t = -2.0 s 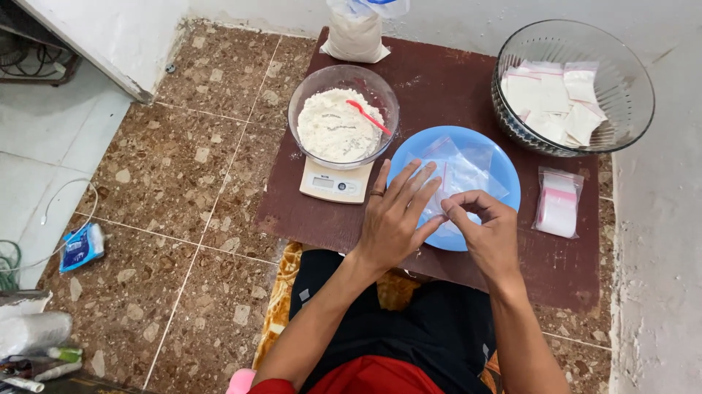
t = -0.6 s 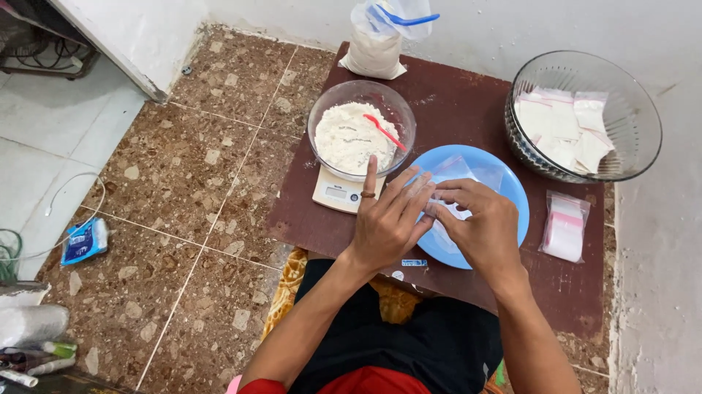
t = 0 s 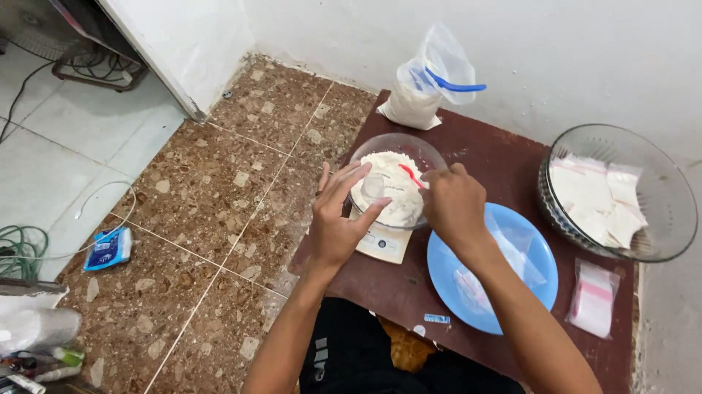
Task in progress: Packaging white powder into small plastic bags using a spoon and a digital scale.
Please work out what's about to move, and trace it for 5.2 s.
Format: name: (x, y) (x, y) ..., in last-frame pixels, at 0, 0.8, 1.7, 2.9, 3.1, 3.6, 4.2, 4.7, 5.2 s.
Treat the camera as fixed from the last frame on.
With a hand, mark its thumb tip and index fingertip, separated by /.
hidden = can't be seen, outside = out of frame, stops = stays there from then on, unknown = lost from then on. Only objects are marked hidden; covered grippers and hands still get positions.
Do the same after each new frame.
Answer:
small clear zip bag: (372, 187) (360, 169) (362, 172) (359, 168) (346, 168) (348, 171) (386, 181) (371, 181) (361, 178)
small red plastic spoon: (415, 178) (419, 170) (404, 175) (413, 172) (405, 181) (403, 175) (434, 175) (406, 170) (412, 158)
left hand: (392, 201)/(369, 168) (376, 180)/(357, 151) (378, 184)/(360, 154) (376, 177)/(357, 154) (362, 177)/(344, 154) (363, 181)/(343, 159) (398, 192)/(382, 165) (388, 190)/(371, 166) (375, 191)/(358, 165)
right hand: (426, 193)/(428, 184) (434, 186)/(434, 183) (412, 175)/(408, 170) (427, 171)/(423, 166) (416, 180)/(412, 177) (412, 175)/(410, 171) (447, 176)/(444, 168) (425, 168)/(414, 168) (423, 159)/(420, 160)

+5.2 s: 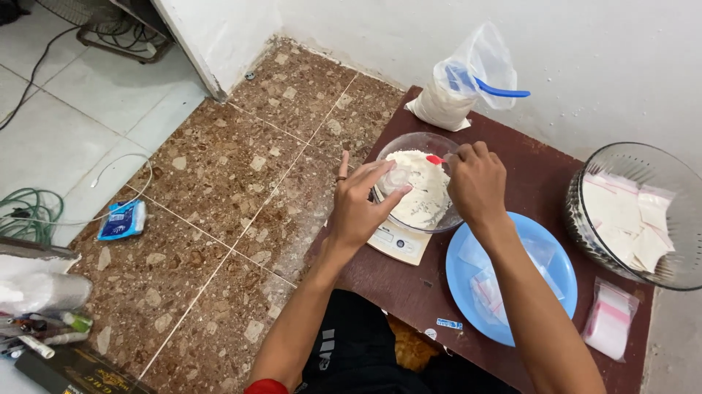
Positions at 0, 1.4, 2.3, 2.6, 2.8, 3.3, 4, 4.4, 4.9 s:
small clear zip bag: (395, 178) (506, 283) (505, 290) (514, 297) (521, 306) (529, 309) (518, 317) (531, 351) (545, 367)
small red plastic spoon: (442, 161) (437, 180) stops
left hand: (409, 192)/(394, 164) (513, 286)/(509, 256) (496, 279)/(503, 261) (503, 280)/(514, 269) (511, 286)/(518, 279) (529, 304)/(533, 301) (531, 331)/(543, 296) (534, 333)/(543, 328) (557, 367)/(558, 362)
right hand: (455, 163)/(451, 164) (538, 283)/(537, 277) (529, 295)/(530, 287) (542, 297)/(539, 293) (551, 305)/(548, 304) (549, 309)/(549, 306) (539, 316)/(538, 312) (546, 356)/(547, 353) (558, 366)/(559, 361)

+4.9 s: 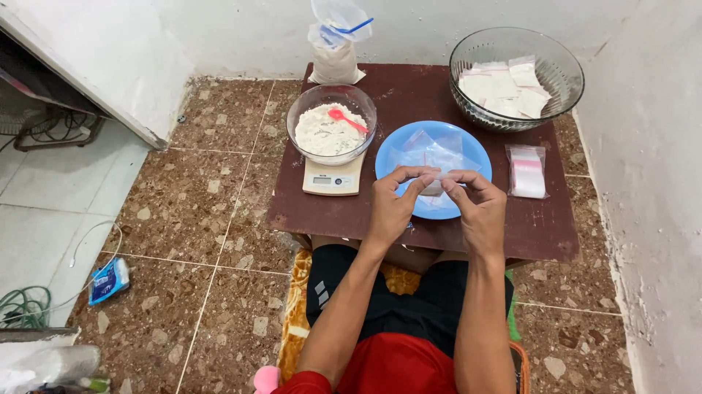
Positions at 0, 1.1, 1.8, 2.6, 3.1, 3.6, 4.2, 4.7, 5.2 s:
small clear zip bag: (433, 184) (420, 190) (415, 195) (412, 198) (413, 200) (409, 195) (415, 182) (419, 187) (417, 192)
left hand: (436, 176)/(437, 174) (420, 183)/(419, 179) (421, 180)/(415, 170) (428, 176)/(423, 168) (432, 179)/(428, 172) (425, 175)/(418, 168) (424, 197)/(418, 183) (420, 197)/(418, 185) (428, 193)/(404, 203)
right hand: (443, 180)/(444, 178) (435, 193)/(434, 189) (417, 203)/(418, 193) (407, 213)/(408, 210) (409, 217)/(408, 217) (411, 208)/(405, 211) (423, 195)/(422, 196) (412, 202)/(411, 201) (410, 206)/(408, 211)

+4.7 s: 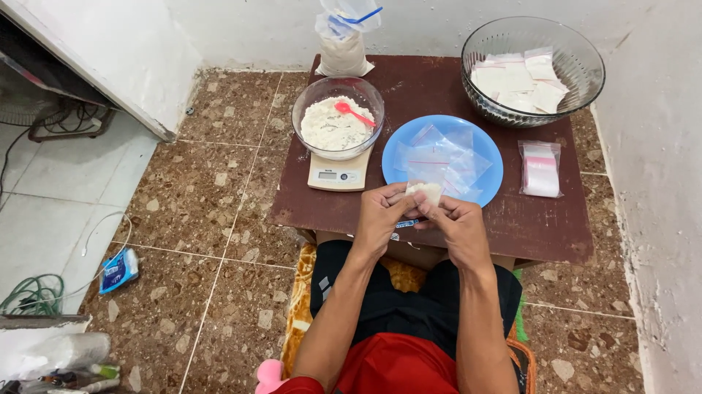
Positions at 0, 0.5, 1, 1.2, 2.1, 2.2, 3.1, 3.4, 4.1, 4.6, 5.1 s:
small clear zip bag: (424, 186) (422, 191) (423, 195) (421, 201) (413, 200) (412, 201) (414, 199) stops
left hand: (425, 196)/(423, 183) (433, 193)/(408, 202) (433, 205)/(424, 199) (421, 197)/(416, 188) (425, 211)/(423, 199) (423, 203)/(419, 196) (440, 196)/(433, 183) (414, 204)/(411, 193) (429, 198)/(423, 185) (405, 185)/(408, 177) (411, 189)/(411, 184)
right hand: (416, 201)/(416, 200) (414, 205)/(412, 210) (413, 207)/(412, 201) (413, 213)/(411, 206) (410, 214)/(401, 209) (409, 214)/(399, 209) (412, 213)/(404, 214) (416, 211)/(406, 207) (411, 214)/(403, 209) (415, 206)/(412, 198) (417, 184)/(414, 175)

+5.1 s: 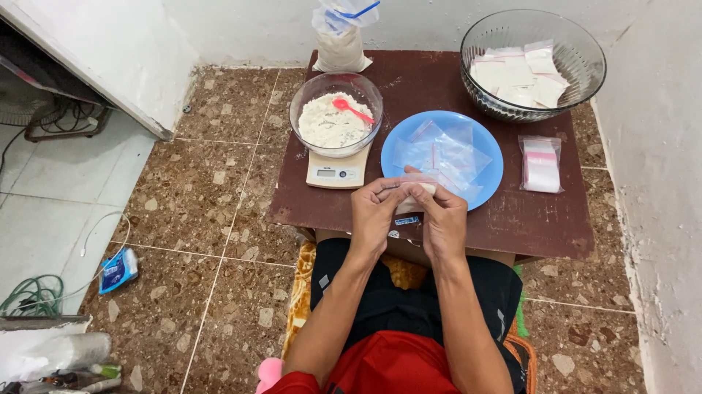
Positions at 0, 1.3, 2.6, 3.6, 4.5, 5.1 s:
small clear zip bag: (415, 194) (424, 165) (427, 143) (421, 148) (533, 54) (520, 65)
left hand: (410, 186)/(409, 181) (419, 150)/(417, 147) (435, 149)/(431, 147) (407, 137)/(411, 135) (417, 146)/(422, 143) (418, 141)/(423, 145)
right hand: (415, 181)/(413, 172) (426, 146)/(419, 138) (416, 131)/(407, 132) (409, 142)/(398, 148) (530, 40)/(540, 41) (533, 34)/(534, 28)

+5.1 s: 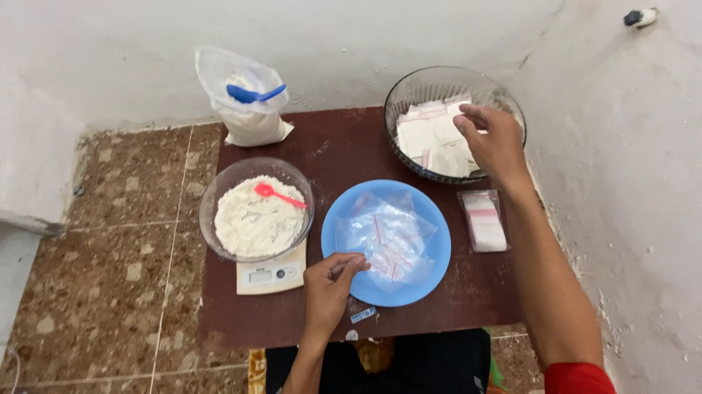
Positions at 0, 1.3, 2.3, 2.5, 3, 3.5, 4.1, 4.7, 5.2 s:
small clear zip bag: (388, 266) (372, 274) (379, 283) (377, 286) (373, 287) (371, 287) (372, 280) (367, 285) (366, 287)
left hand: (360, 259)/(366, 256) (355, 277)/(358, 266) (366, 268)/(367, 265) (365, 269)/(366, 266) (364, 267)/(363, 266) (355, 270)/(359, 271) (372, 282)/(362, 254) (372, 281)/(364, 259) (355, 265)/(361, 267)
right hand: (459, 119)/(458, 109) (376, 281)/(381, 268) (386, 265)/(381, 259) (385, 271)/(382, 268) (370, 274)/(369, 273) (367, 272)/(367, 270) (375, 269)/(373, 266) (372, 277)/(360, 275) (371, 278)/(359, 278)

